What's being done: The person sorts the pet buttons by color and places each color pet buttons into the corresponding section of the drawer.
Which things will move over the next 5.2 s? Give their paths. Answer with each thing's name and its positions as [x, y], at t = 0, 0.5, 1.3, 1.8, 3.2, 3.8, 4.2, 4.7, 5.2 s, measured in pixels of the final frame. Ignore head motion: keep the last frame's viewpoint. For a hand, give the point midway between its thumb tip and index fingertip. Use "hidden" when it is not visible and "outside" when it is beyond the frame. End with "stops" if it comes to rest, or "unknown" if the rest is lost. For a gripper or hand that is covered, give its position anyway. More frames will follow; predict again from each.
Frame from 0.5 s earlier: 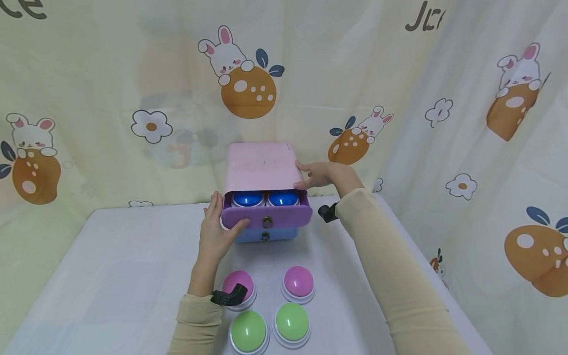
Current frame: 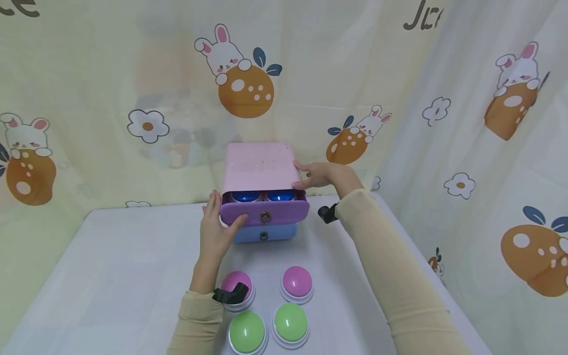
purple drawer with brass knob: [264, 211] [264, 208] [264, 204] [263, 202] [261, 198] stops
left hand: [243, 203] [243, 200] [243, 198] [243, 196] [244, 193] [229, 198] [214, 208] [236, 220] [264, 225]

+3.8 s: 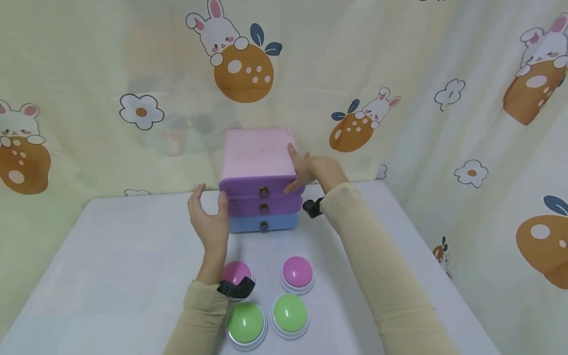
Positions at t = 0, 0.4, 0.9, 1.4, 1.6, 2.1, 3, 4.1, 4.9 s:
left hand: [227, 188] [212, 199] [235, 211] [264, 216] [268, 214] [272, 210] [272, 208] [273, 210] [273, 216]

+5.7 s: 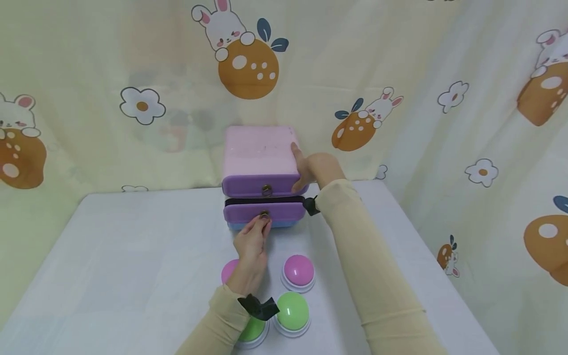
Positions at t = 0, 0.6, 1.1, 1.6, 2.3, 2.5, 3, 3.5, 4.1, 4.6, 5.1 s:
purple drawer with brass knob: [264, 210] [265, 211] [265, 212] [265, 213] [266, 215] [267, 216] [268, 218] [268, 220] [269, 222] stops
left hand: [275, 216] [276, 217] [277, 218] [277, 220] [278, 223] [278, 224] [280, 229] [281, 233] [281, 236] [282, 238] [282, 241]

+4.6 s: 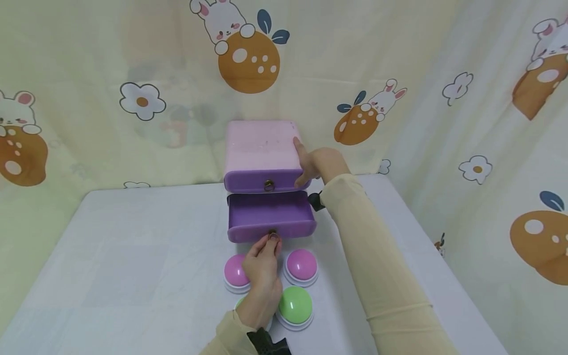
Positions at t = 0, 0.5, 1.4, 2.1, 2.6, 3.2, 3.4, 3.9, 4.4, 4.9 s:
pink pet button: [238, 272] [238, 272] [238, 272] [238, 272] [238, 272] [240, 275] [233, 279] [231, 281] stops
left hand: [284, 234] [284, 237] [325, 255] [280, 274] [263, 278] [254, 283] [248, 286] [250, 286] [249, 286] [246, 288]

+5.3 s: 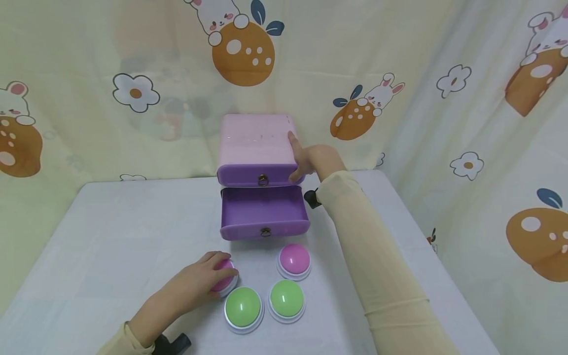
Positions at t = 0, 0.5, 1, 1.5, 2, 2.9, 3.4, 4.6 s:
pink pet button: [223, 275] [226, 273] [232, 270] [236, 263] [239, 251] [231, 211] [236, 205] [247, 208]
left hand: [240, 281] [242, 281] [249, 278] [252, 272] [258, 260] [251, 219] [257, 212] [268, 213]

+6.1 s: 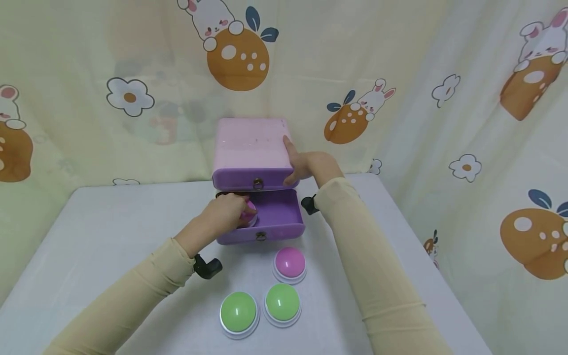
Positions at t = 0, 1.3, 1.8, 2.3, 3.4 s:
pink pet button: [289, 264] [292, 263] [294, 262] [294, 262] [302, 264]
left hand: [263, 217] [313, 265] [312, 265] [311, 263] [318, 269]

